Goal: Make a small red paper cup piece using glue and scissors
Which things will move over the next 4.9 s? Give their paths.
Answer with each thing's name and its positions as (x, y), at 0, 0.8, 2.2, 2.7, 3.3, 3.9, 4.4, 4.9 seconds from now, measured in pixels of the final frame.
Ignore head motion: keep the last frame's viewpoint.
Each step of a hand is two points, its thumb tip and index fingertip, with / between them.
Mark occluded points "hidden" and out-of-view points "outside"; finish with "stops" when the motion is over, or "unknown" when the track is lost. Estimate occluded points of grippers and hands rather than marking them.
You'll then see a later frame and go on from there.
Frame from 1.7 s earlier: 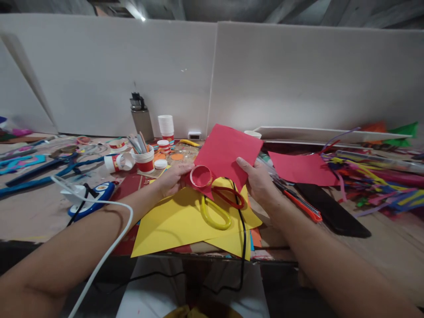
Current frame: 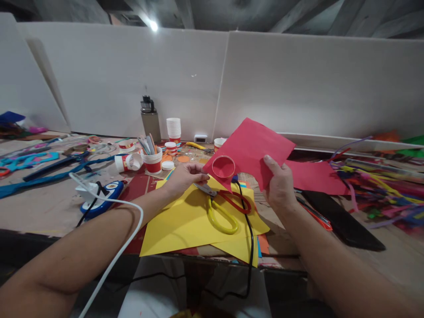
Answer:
red paper sheet with a round cutout: (250, 153) (246, 155) (238, 150) (217, 130) (224, 127) (189, 90) (201, 116) (212, 128)
small red paper cup ring: (223, 167) (223, 173) (214, 177) (203, 159) (207, 162) (185, 135) (191, 144) (200, 156)
scissors with yellow and red handles: (223, 205) (223, 205) (223, 205) (223, 205) (218, 202) (230, 183) (235, 176) (234, 182)
left hand: (210, 177)/(206, 175) (197, 157)/(200, 173) (211, 176)/(215, 175) (197, 158)/(201, 157) (204, 163)/(206, 159) (178, 135)/(180, 136) (185, 143)/(186, 142) (195, 154)/(198, 149)
right hand: (265, 156)/(266, 153) (262, 157)/(260, 154) (255, 160)/(245, 161) (225, 190)/(223, 182) (220, 208)/(217, 193) (229, 188)/(222, 173) (227, 181)/(228, 178) (225, 183)/(228, 184)

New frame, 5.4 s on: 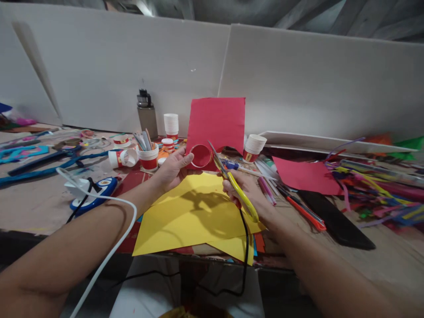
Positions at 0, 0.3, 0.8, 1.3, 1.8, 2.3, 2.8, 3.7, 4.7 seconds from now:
red paper sheet with a round cutout: (217, 126) (219, 126) (220, 128) (220, 126) (222, 127) (223, 128) (227, 135) (229, 138) (233, 139)
left hand: (196, 154)/(198, 147) (197, 155)/(200, 148) (198, 156)/(200, 145) (197, 157)/(200, 146) (196, 157)/(199, 145) (195, 157)/(200, 146) (191, 152)/(198, 146) (201, 160)/(201, 147) (200, 163)/(204, 152)
right hand: (223, 182)/(222, 182) (223, 181)/(223, 184) (223, 181)/(226, 186) (222, 183)/(229, 189) (221, 187)/(224, 189) (221, 185)/(224, 190) (220, 185)/(218, 185) (220, 181)/(219, 185) (220, 183)/(224, 190)

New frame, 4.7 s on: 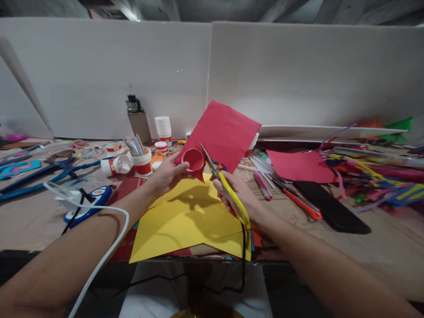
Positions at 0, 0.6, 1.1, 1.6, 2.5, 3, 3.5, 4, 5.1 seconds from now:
red paper sheet with a round cutout: (222, 137) (224, 140) (220, 143) (221, 140) (223, 142) (224, 142) (226, 140) (231, 135) (228, 144)
left hand: (191, 163)/(195, 152) (190, 157)/(193, 150) (179, 148)/(191, 149) (181, 150)/(185, 154) (182, 150)/(184, 156) (185, 150)/(187, 155) (183, 150)/(186, 156) (182, 149)/(187, 152) (183, 150)/(184, 155)

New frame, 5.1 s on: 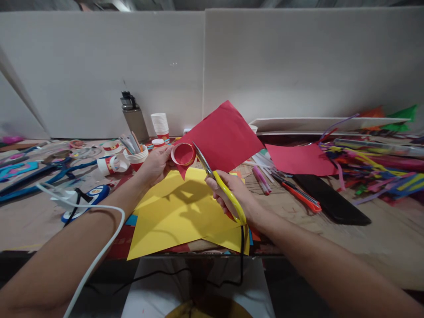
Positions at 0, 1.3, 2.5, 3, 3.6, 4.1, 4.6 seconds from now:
red paper sheet with a round cutout: (224, 139) (224, 144) (223, 148) (224, 152) (213, 183) stops
small red paper cup ring: (184, 155) (183, 156) (183, 157) (185, 160) (187, 165) (181, 159) (199, 174)
scissors with yellow and red handles: (219, 181) (220, 181) (219, 181) (220, 182) (221, 185) (228, 176) (232, 164)
left hand: (179, 146)/(180, 152) (179, 145)/(181, 151) (180, 150)/(183, 152) (180, 151)/(186, 153) (186, 157)/(189, 162) (175, 153)/(181, 154) (193, 161)/(195, 167)
right hand: (206, 179)/(210, 186) (206, 176)/(210, 185) (207, 180)/(209, 187) (206, 180)/(214, 190) (206, 178)/(212, 190) (215, 170)/(221, 179) (216, 169)/(221, 160)

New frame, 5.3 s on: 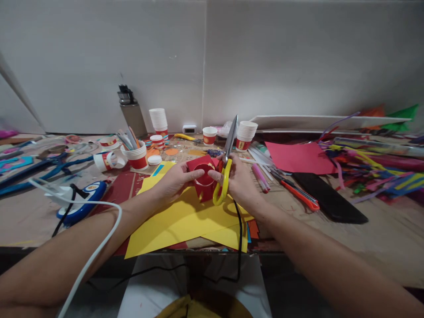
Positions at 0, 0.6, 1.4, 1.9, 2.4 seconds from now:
small red paper cup ring: (205, 174) (187, 159) (202, 136) (205, 143) (203, 144)
left hand: (205, 170)/(209, 163) (186, 161)/(185, 154) (198, 129)/(196, 126) (201, 135)/(200, 133) (198, 136)/(198, 135)

